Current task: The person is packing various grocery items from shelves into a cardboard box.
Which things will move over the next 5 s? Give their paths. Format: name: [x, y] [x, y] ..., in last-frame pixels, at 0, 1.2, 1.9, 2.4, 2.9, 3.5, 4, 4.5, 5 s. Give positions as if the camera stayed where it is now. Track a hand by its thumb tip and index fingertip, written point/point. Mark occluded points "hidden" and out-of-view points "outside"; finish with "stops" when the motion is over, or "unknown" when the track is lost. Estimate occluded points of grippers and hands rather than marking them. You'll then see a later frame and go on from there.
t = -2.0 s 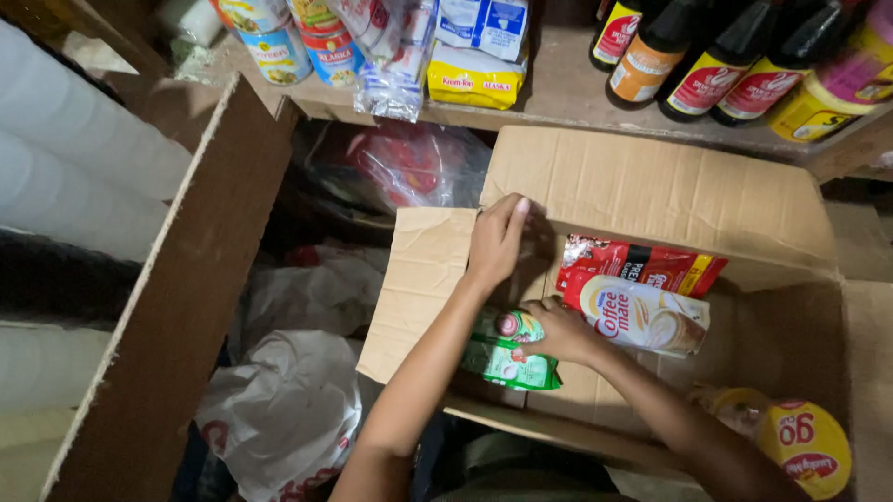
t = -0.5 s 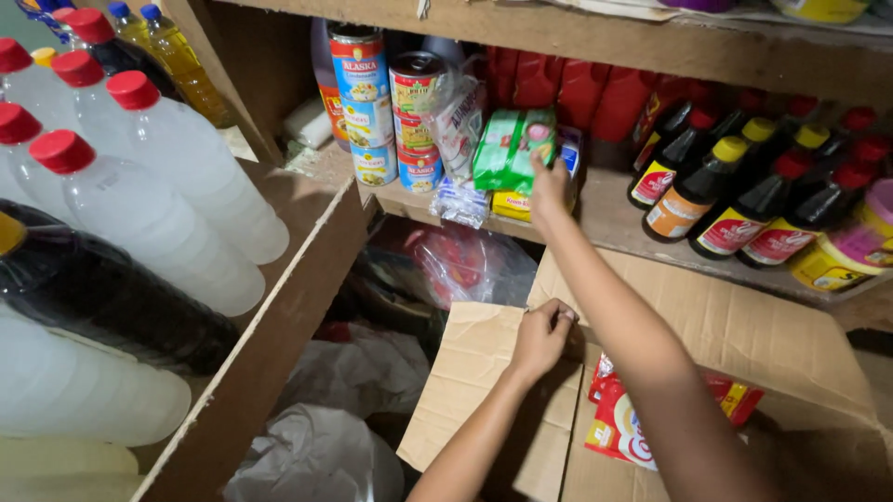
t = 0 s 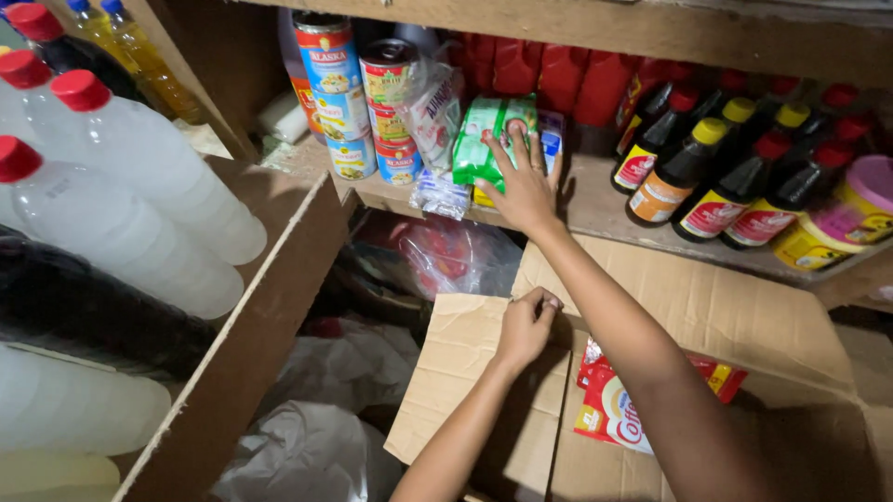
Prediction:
green packets: [491, 139] [523, 181] stops
Coffee mate pouch: [631, 416] [644, 428] [643, 392] [639, 310] [523, 105] [522, 117] [512, 122] [519, 150] [519, 150]
red Great Taste coffee pouch: [705, 376] [705, 376] [705, 376] [705, 376] [705, 376] [705, 376] [705, 376] [705, 376] [710, 421]
left hand: [552, 303]/[555, 304] [550, 321]/[553, 319] [545, 300]/[556, 311] [609, 348]/[606, 314] [507, 112]/[501, 100] [545, 158]/[524, 114] [526, 147]/[511, 113] [646, 355]/[669, 344] [611, 368]/[577, 348]
right hand: [481, 181]/[490, 136] [669, 453]/[672, 421] [675, 412]/[668, 407] [659, 349]/[652, 327] [663, 387]/[669, 370] [660, 392]/[663, 379] [667, 395]/[669, 382] [722, 399]/[734, 390] [709, 398]/[718, 393]

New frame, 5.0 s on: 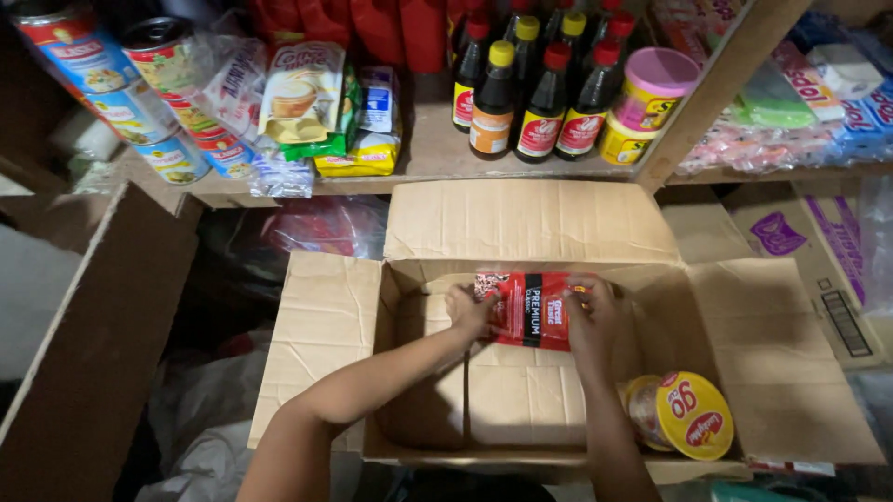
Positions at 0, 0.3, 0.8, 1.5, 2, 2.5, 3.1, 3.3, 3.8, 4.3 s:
red Great Taste coffee pouch: [532, 310] [533, 325] [502, 275] [478, 258] [413, 157] [319, 73] [302, 52] [291, 65] stops
noodle cup with yellow lid: [687, 414] [687, 414] [687, 414] [687, 414] hidden hidden [679, 374] [682, 398] [667, 395] [589, 345]
left hand: [498, 294]/[466, 286] [502, 314]/[505, 291] [475, 258]/[466, 244] [418, 305]/[425, 272] [376, 191]/[347, 156] [291, 53]/[280, 41] [359, 85]/[305, 48] [382, 114]/[340, 65] [483, 273]/[489, 223] [549, 373]/[567, 291]
right hand: [565, 292]/[571, 285] [558, 295]/[562, 289] [520, 313]/[556, 263] [542, 286]/[547, 278] [525, 301]/[526, 278] [591, 336]/[594, 317] [640, 374]/[645, 359] [667, 372]/[692, 349] [644, 431]/[686, 360] [583, 382]/[626, 305]

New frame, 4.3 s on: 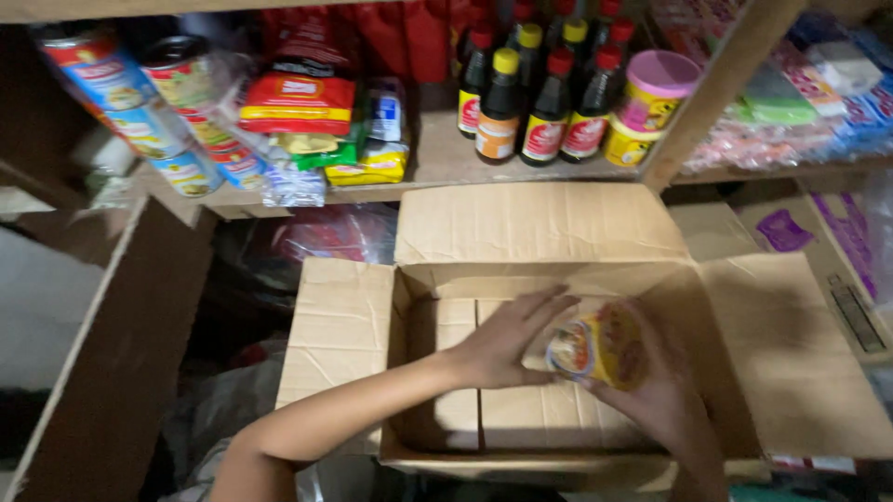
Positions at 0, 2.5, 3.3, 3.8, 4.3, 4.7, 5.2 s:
noodle cup with yellow lid: [597, 347] [417, 87] stops
noodle cup with yellow lid: hidden [554, 341] [423, 94] [403, 43] [395, 33] [429, 55] [429, 55]
left hand: [557, 376]/[573, 294] [519, 334]/[532, 242] [456, 127]/[385, 74] [422, 60]/[375, 26] [425, 54]/[350, 19] [501, 157]/[463, 103] [529, 307]/[515, 262]
right hand: [591, 384]/[632, 306] [551, 370]/[579, 309] unknown

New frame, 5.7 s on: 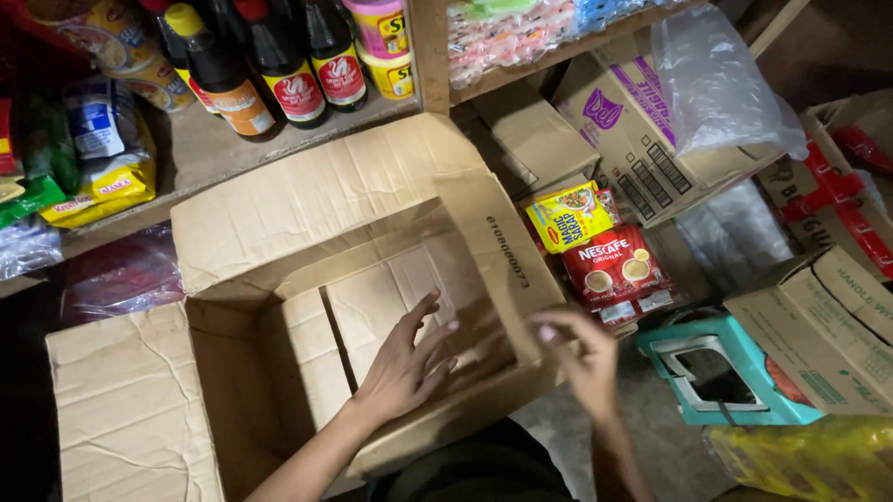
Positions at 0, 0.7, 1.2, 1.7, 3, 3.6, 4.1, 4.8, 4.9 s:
strip of red Nescafe sachets: [615, 272] [602, 278] [604, 281] [610, 283] [623, 295] [729, 286] [708, 173] [357, 349] [358, 342]
left hand: [451, 364]/[456, 320] [416, 330]/[418, 297] [405, 328]/[407, 303] [398, 319]/[400, 298] [397, 316]/[399, 297] [398, 317]/[399, 301] [377, 317]/[385, 300] [313, 355]/[299, 325] [316, 350]/[300, 323]
right hand: [542, 333]/[532, 321] [606, 287]/[637, 272] [610, 290]/[634, 277] [625, 294]/[681, 291] [643, 310]/[646, 301] [756, 326]/[746, 291] [771, 215]/[743, 156] [420, 349]/[408, 321] [426, 345]/[417, 317]

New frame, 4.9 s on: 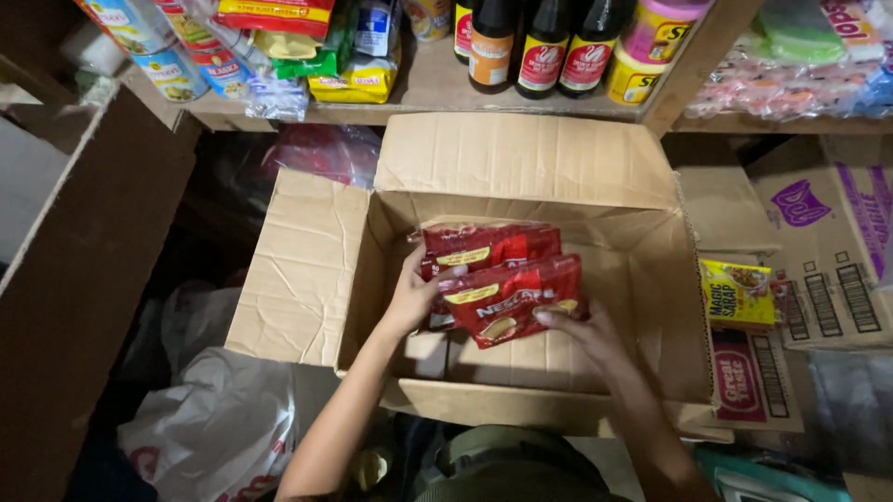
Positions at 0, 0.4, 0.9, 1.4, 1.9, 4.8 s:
strip of red Nescafe sachets: [502, 283] [495, 291] [510, 278] [558, 278] [608, 242] [574, 133]
left hand: [461, 271]/[457, 243] [454, 258]/[451, 228] [464, 241]/[464, 213] [474, 240]/[483, 228] [474, 276]/[481, 261] [423, 10]/outside
right hand: [546, 319]/[546, 291] [564, 337]/[553, 287] [562, 285]/[570, 244] [643, 231]/[634, 204] [777, 176]/[745, 154] [562, 235]/[578, 208]

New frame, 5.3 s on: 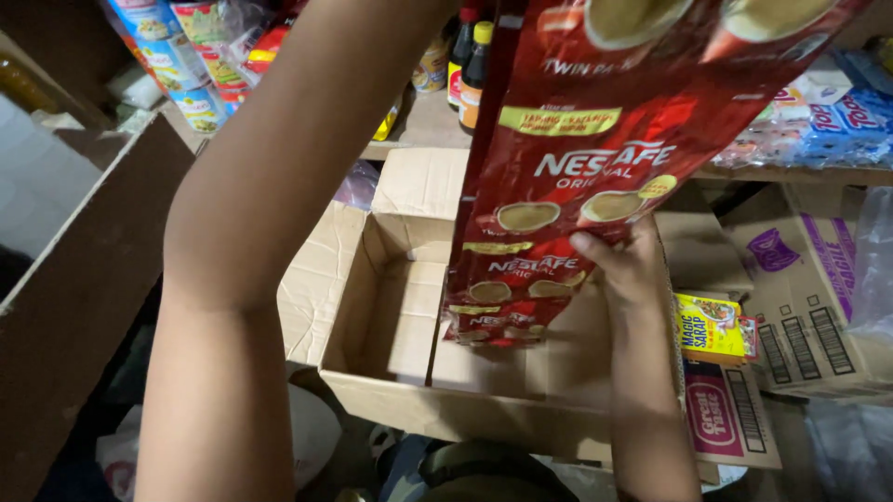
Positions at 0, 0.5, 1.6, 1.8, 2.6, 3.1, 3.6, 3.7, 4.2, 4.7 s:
strip of red Nescafe sachets: [572, 174] [568, 194] [507, 270] [492, 274] [403, 233] [410, 297] [423, 298] [415, 299] [441, 288] [435, 303]
right hand: [583, 238]/[607, 189] [585, 213]/[591, 197] [537, 221]/[537, 200] [514, 233]/[517, 208] [515, 329]/[516, 279] [526, 310]/[508, 317] [518, 323]/[577, 258] [528, 333]/[572, 265] [526, 366]/[525, 301] [516, 355]/[513, 316]

